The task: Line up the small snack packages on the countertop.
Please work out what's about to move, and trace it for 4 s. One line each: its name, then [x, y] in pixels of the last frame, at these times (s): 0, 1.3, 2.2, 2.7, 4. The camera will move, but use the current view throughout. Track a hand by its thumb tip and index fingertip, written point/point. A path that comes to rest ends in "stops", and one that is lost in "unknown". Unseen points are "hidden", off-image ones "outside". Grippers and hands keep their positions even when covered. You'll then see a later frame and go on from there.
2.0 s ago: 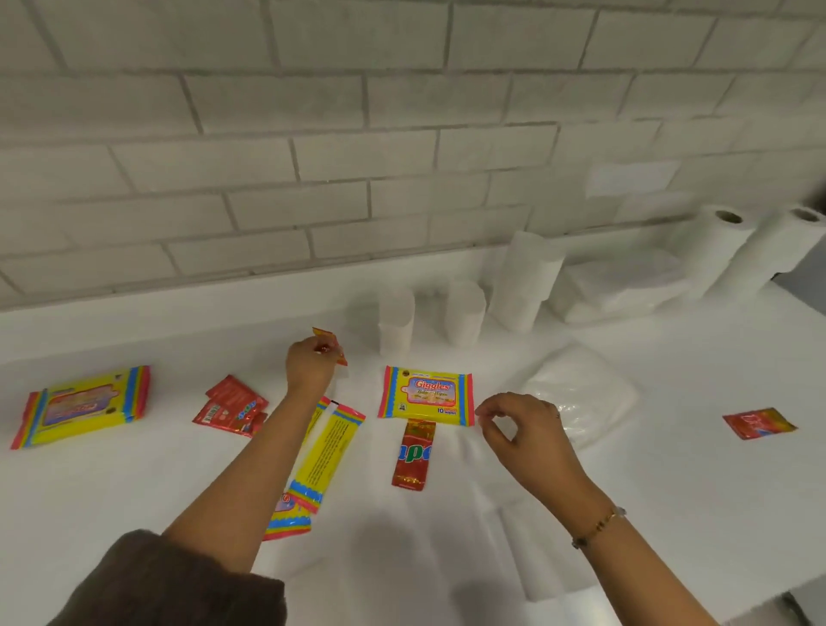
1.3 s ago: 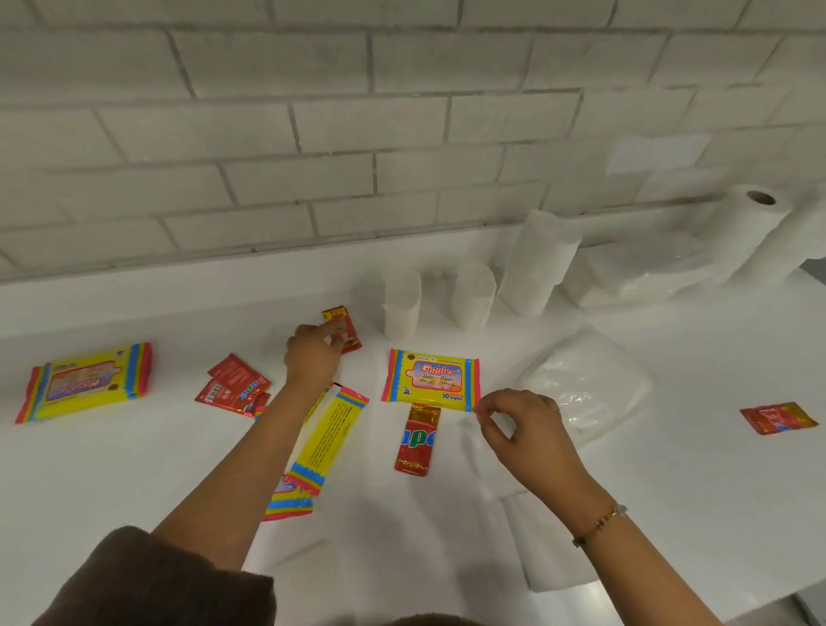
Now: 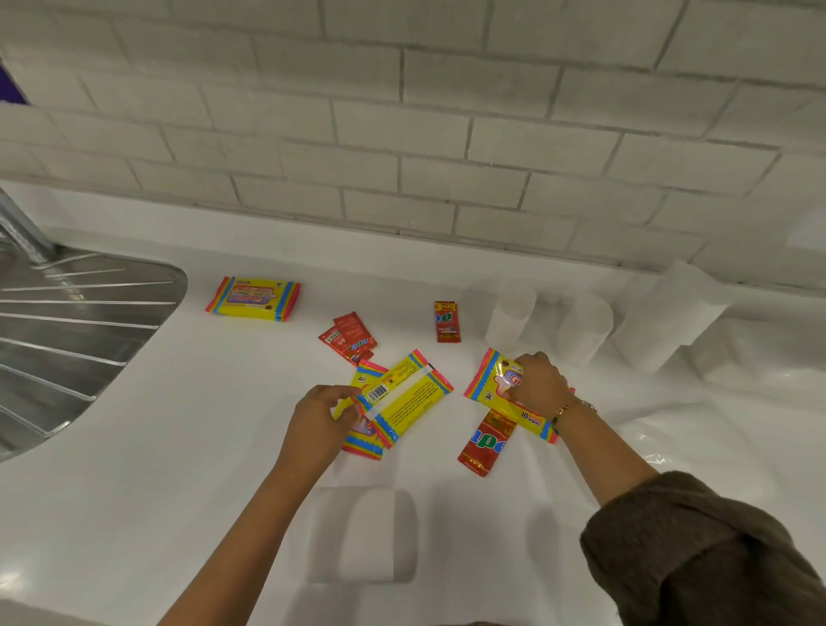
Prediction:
yellow wipes pack: [401, 395] [367, 350] [255, 281] [267, 295] [259, 313]
yellow wipes pack: [518, 394] [500, 434] [387, 408] [386, 399] [241, 295]
left hand: [354, 401]/[358, 389] [367, 348]/[357, 337] [244, 274]/[238, 290] [232, 287]/[216, 306] [56, 391]/[63, 384]
right hand: [499, 392]/[517, 369] [512, 414]/[515, 405] [384, 388]/[391, 383] [377, 378]/[385, 373] [232, 312]/[236, 300]

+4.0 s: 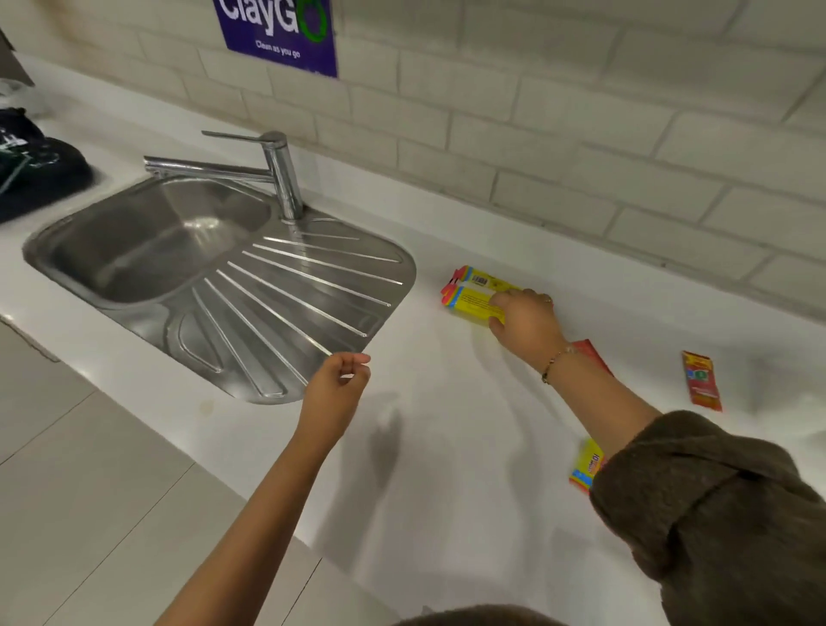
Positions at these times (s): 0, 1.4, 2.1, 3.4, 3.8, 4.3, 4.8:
yellow wipes pack: [589, 465] [611, 454] [538, 320] [476, 281] stops
white coreless paper roll: [638, 619] [638, 619] [638, 619] [638, 619] [638, 619] [638, 619] outside
left hand: [363, 364]/[368, 358] [627, 499]/[641, 461] [529, 326]/[551, 320] [710, 516]/[732, 524] [690, 590]/[717, 560] [670, 610]/[667, 565] outside/[687, 591]
right hand: [495, 318]/[495, 306] [777, 560]/[769, 547] [685, 456]/[677, 443] outside outside outside outside

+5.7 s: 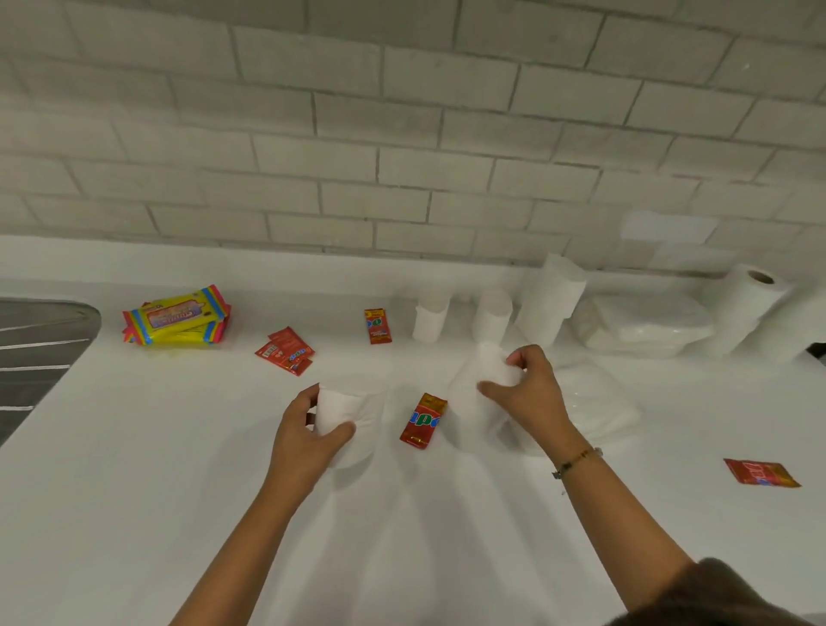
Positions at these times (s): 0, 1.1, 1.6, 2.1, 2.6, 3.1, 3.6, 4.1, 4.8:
white coreless paper roll: [347, 422] [366, 387] [513, 284] [503, 278] stops
white coreless paper roll: [483, 386] [433, 275] stops
plastic-wrapped white tissue pack: [583, 405] [583, 405] [583, 405] [583, 405] [567, 407] [568, 432] [594, 455] [680, 379] [640, 302]
left hand: [353, 420]/[323, 381] [374, 389]/[340, 357] [527, 295]/[497, 270] [522, 292]/[486, 272] [513, 355]/[520, 347] [486, 389]/[499, 381] [500, 374]/[513, 367] [577, 355]/[592, 348] [609, 371]/[623, 360]
right hand: [480, 385]/[509, 364] [447, 267]/[468, 262] [583, 346]/[584, 354] [618, 368]/[620, 373] [574, 375]/[571, 355] [574, 424]/[546, 394] [608, 442]/[594, 405] [714, 388]/[716, 356] [650, 327]/[664, 299]

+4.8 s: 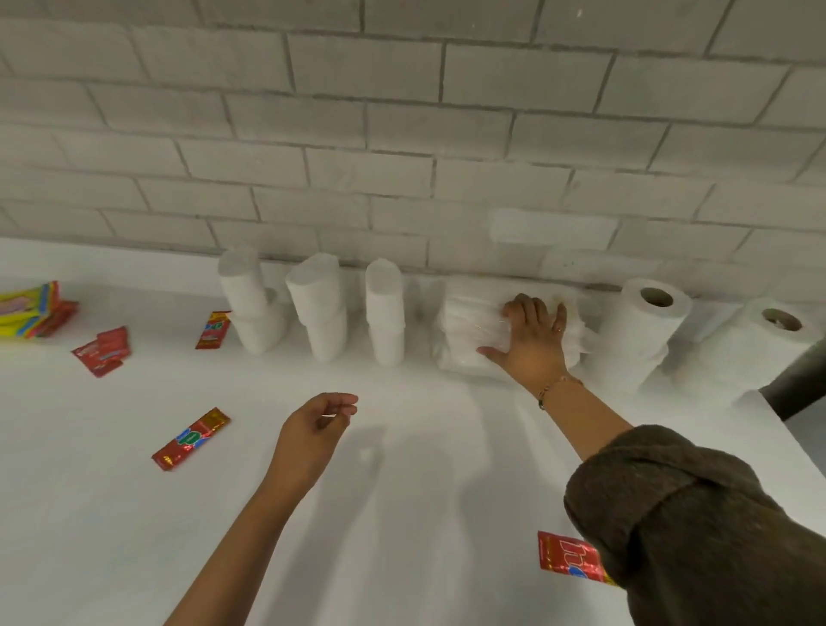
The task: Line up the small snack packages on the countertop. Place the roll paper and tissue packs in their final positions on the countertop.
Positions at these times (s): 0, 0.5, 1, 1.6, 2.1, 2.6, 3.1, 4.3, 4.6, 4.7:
red and gold sachet: [191, 439] [191, 439] [191, 439] [191, 439] [191, 439] [199, 437] [203, 442] [190, 332] stops
shiny red sachet with gold end: [576, 558] [576, 558] [576, 558] [570, 563] [450, 482] [277, 460] [247, 457] [268, 446] [224, 435] [206, 433]
left hand: [347, 412]/[360, 400] [378, 399]/[392, 390] [415, 426]/[431, 419] [433, 457]/[449, 454] [313, 458]/[326, 449] [170, 448]/[179, 434] [173, 447]/[185, 430] [162, 330]/[166, 327] [105, 370]/[110, 357] [90, 374]/[90, 360]
right hand: [487, 356]/[509, 322] [498, 343]/[520, 316] [554, 486]/[557, 469] [580, 580]/[560, 555] [463, 488]/[446, 469] [293, 465]/[274, 448] [259, 465]/[251, 444] [286, 459]/[267, 435] [243, 444]/[226, 426] [225, 441]/[207, 422]

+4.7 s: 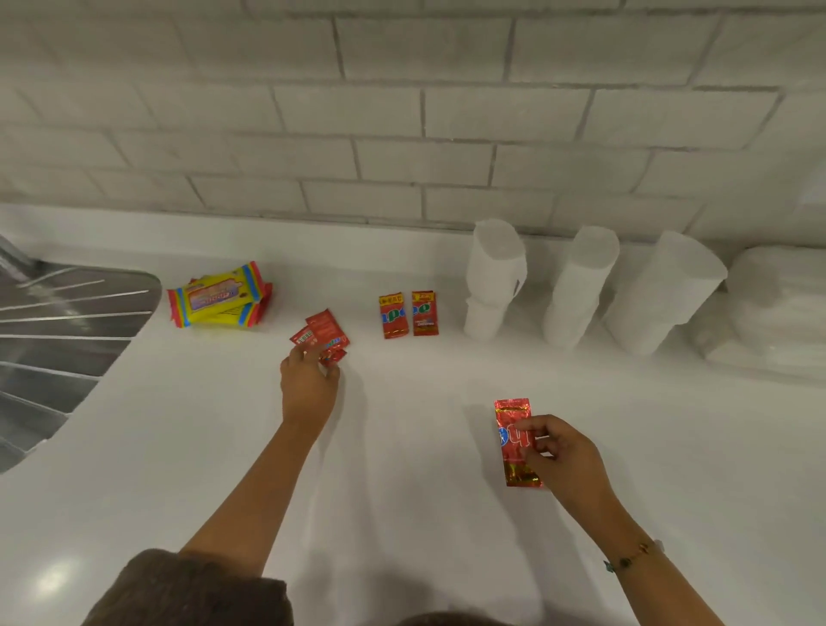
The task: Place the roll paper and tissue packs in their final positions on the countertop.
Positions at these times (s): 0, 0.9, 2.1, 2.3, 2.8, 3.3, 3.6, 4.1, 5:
shiny red sachet with gold end: [518, 441] [415, 437] [353, 307] [352, 308] [352, 303] [350, 318] [350, 318] [350, 318] hidden
red sachet: [327, 328] [337, 313] [323, 311] [323, 311] [323, 311] [323, 311] [323, 311] [323, 311] hidden
red sachet: [314, 345] [299, 313] [290, 312] [294, 312] [300, 306] [293, 306] [293, 306] [293, 306] hidden
left hand: [330, 364]/[321, 349] [318, 331]/[322, 316] [297, 320]/[295, 313] [294, 326]/[294, 317] [292, 320]/[300, 305] [293, 329]/[308, 313] [327, 315]/[349, 298] [637, 369]/[669, 337] outside
right hand: [526, 448]/[516, 430] [425, 445]/[411, 424] [328, 337]/[328, 330] [317, 339]/[318, 324] [327, 328]/[331, 316] [347, 336]/[351, 321] [391, 330]/[396, 308] outside outside

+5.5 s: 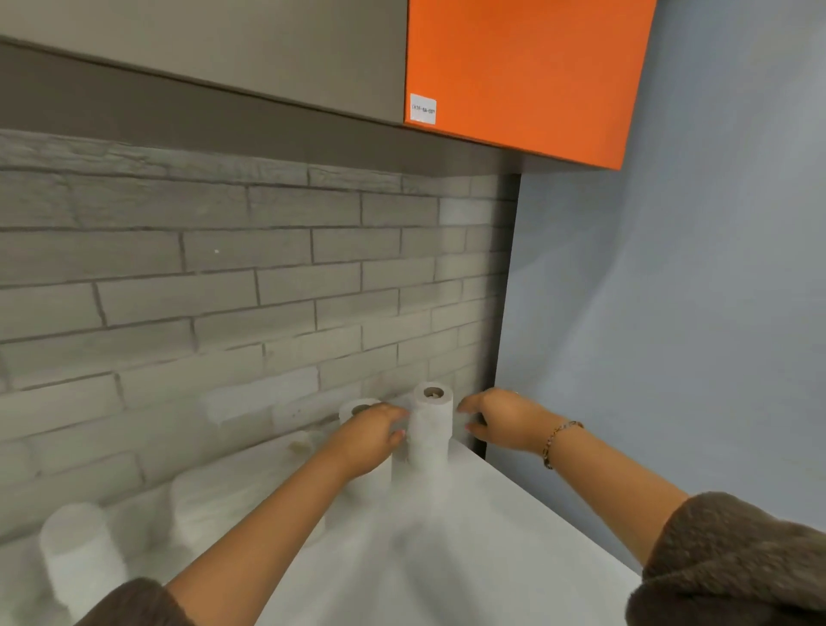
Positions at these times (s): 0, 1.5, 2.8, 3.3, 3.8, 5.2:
stack of toilet rolls with cardboard cores: [366, 449] [370, 445] [387, 423] [387, 419] [396, 410] [395, 420]
stack of toilet rolls with cardboard cores: [431, 425] [429, 426] [418, 414] [419, 407] [429, 396] [428, 403]
left hand: [402, 428]/[410, 408] [386, 463]/[345, 454] [416, 430]/[373, 415] [408, 422]/[372, 416] [414, 420]/[385, 407] [236, 592]/[211, 571]
right hand: [470, 422]/[459, 407] [452, 437]/[453, 405] [410, 438]/[412, 409] [413, 434]/[411, 405] [420, 428]/[419, 401] [318, 541]/[340, 489]

